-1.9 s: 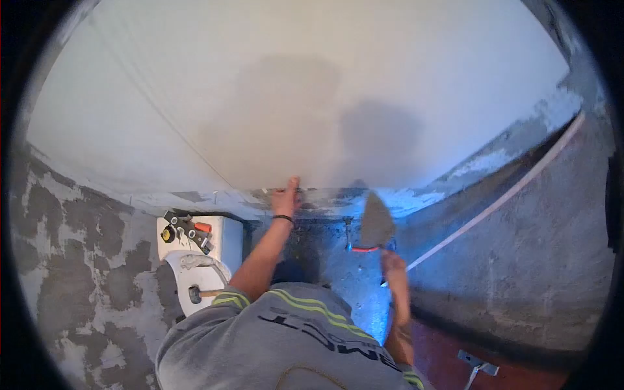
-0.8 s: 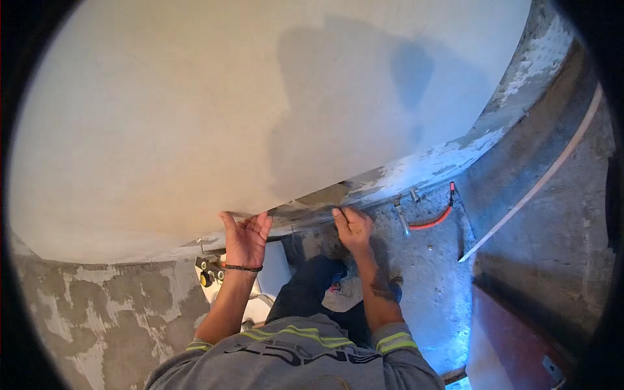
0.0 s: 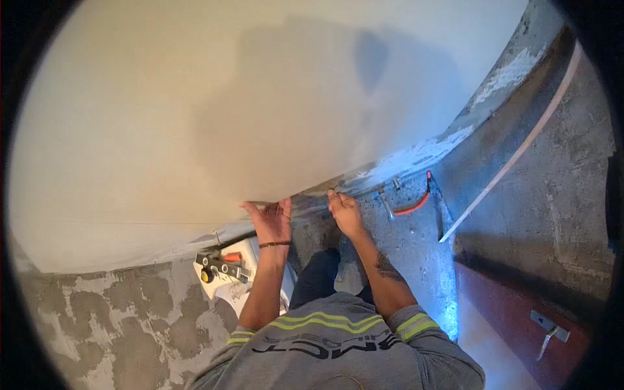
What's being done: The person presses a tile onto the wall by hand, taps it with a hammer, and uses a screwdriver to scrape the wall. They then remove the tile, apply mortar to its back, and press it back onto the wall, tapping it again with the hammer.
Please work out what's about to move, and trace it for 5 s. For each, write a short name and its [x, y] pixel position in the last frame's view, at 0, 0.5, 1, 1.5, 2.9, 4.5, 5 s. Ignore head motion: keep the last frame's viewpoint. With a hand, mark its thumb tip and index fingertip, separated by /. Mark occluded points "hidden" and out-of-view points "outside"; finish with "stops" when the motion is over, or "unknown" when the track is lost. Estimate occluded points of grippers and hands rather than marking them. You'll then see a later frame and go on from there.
pointed trowel with yellow and blue handle: [324, 188] [337, 203] [344, 206] [352, 201] [358, 202] hidden [373, 193]
large white wall tile: [263, 107] [293, 81] [265, 55] [263, 57] [324, 50] [224, 55] [231, 32]
left hand: [240, 199]/[269, 184] [230, 212]/[248, 193] [225, 216]/[241, 192] [224, 217]/[243, 190] [227, 216]/[243, 202] [251, 212]/[254, 210] [236, 222]/[249, 210]
right hand: [331, 191]/[332, 205] [323, 185]/[325, 194] [338, 168]/[325, 184] [340, 166]/[334, 175] [330, 187]/[345, 196] [333, 190]/[350, 191] [318, 263]/[297, 224]

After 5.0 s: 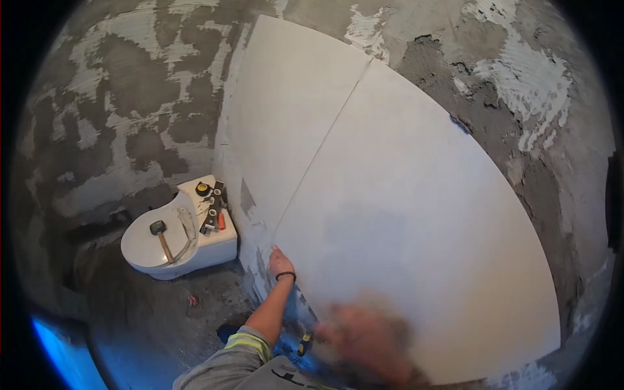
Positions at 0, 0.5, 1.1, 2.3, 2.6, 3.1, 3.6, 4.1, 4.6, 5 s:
large white wall tile: [414, 234] [391, 232] [389, 212] [392, 262] [428, 265] [432, 264] [433, 271] [410, 268] [422, 271] [394, 318]
left hand: [275, 243]/[281, 252] [281, 240]/[287, 253] [284, 243]/[286, 253] [282, 240]/[294, 245] [284, 237]/[297, 245] [285, 234]/[301, 247] [287, 236]/[301, 250] [286, 234]/[296, 250] [287, 235]/[297, 252] [309, 261]/[315, 277]
right hand: [325, 326]/[338, 312] [371, 79]/[392, 67] [374, 79]/[395, 65] [526, 203]/[550, 186] [562, 337]/[565, 344] [569, 334]/[557, 344] [562, 338]/[557, 341] [506, 388]/outside [365, 385]/[363, 374] [381, 389]/[374, 373]

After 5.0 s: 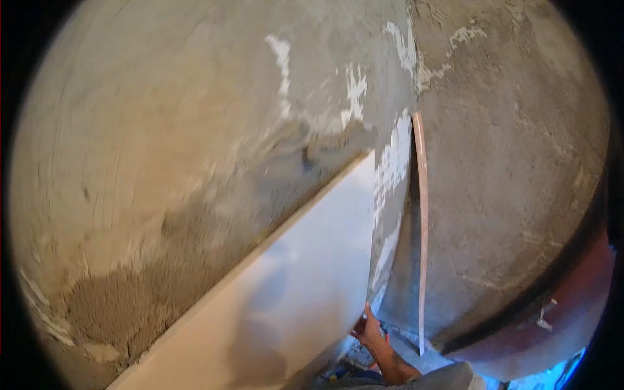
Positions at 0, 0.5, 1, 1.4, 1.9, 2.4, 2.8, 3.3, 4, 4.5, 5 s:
pointed trowel with yellow and blue handle: [339, 371] [339, 371] [339, 371] [339, 371] [333, 375] [315, 384] [316, 385] outside outside outside outside
large white wall tile: [288, 307] [238, 266] [226, 297] [240, 309] [265, 299] [232, 337] [232, 341] [232, 350] [236, 358] [227, 362] [235, 372]
left hand: outside/[267, 386] outside outside outside outside outside outside outside outside outside outside
right hand: [369, 301]/[352, 310] [366, 306]/[356, 311] [364, 310]/[356, 317] [362, 311]/[364, 311] [332, 379]/[330, 367] [307, 387]/[318, 387] [308, 389]/[316, 389] outside outside outside outside

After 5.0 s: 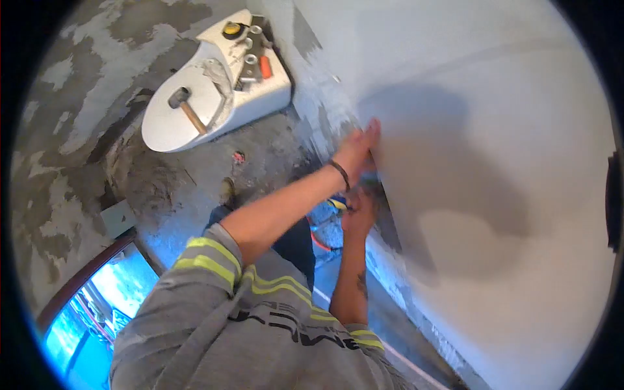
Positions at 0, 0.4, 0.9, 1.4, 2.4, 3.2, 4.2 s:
pointed trowel with yellow and blue handle: [341, 203] [349, 190] [351, 192] [352, 185] hidden hidden [220, 127]
large white wall tile: [492, 205] [500, 210] [489, 212] [503, 209] [489, 218] [469, 197] [437, 164]
left hand: [375, 120]/[382, 136] [377, 122]/[376, 132] [378, 127]/[375, 141] [376, 119]/[372, 137] [377, 126]/[375, 139] [382, 135]/[377, 144] [324, 118]/[323, 108]
right hand: [357, 189]/[354, 192] [358, 176]/[356, 178] [351, 175]/[352, 170] [351, 172]/[354, 162] [376, 232]/[376, 237] [288, 211]/[292, 212] [248, 67]/[251, 67]

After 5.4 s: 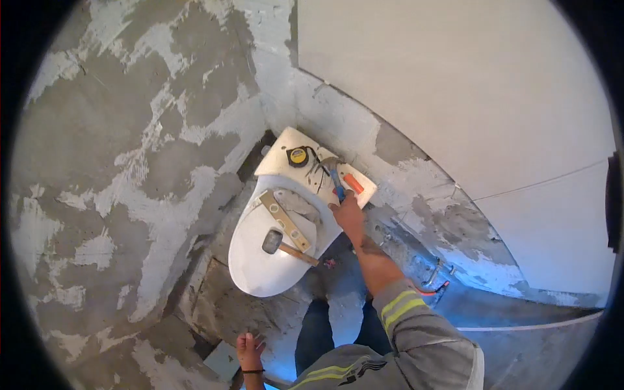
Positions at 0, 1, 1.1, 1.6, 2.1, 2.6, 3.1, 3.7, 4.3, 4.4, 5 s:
large white wall tile: [551, 234] [584, 207] [584, 204] [576, 191] [573, 192] [573, 192] [577, 192] [581, 192] stops
left hand: [247, 333]/[249, 332] [524, 232]/[508, 229] [525, 234]/[511, 232] [515, 231]/[508, 229] [515, 229]/[506, 228] [514, 227]/[508, 227] [516, 229]/[509, 225] [520, 230]/[513, 228] stops

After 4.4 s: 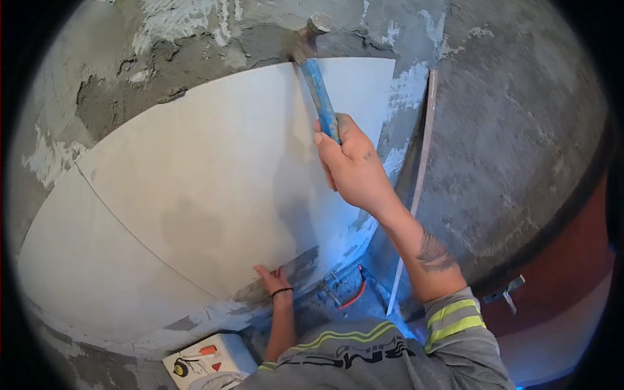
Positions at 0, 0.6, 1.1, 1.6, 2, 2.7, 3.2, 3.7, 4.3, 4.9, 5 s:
large white wall tile: [234, 175] [234, 174] [239, 171] [235, 172] [231, 183] [259, 170] [259, 178] [262, 176] [267, 176] stops
claw hammer with blue handle: [319, 94] [398, 68] [398, 80] [397, 85] [394, 21] [141, 155] [127, 175] [125, 179] [128, 174] [131, 172] [133, 172]
left hand: [254, 264]/[263, 258] [254, 263]/[264, 257] [253, 264]/[260, 258] [253, 264]/[263, 259] [253, 264]/[264, 259] [238, 273]/[249, 270] [233, 273]/[241, 268] [238, 273]/[244, 270] stops
right hand: [324, 134]/[324, 134] [393, 94]/[393, 100] [402, 103]/[406, 111] [400, 107]/[403, 117] [378, 58]/[378, 65] [148, 198]/[168, 191] [136, 221]/[152, 215] [133, 220]/[149, 220] [135, 220]/[149, 217] [142, 224]/[156, 218] [141, 224]/[155, 217]

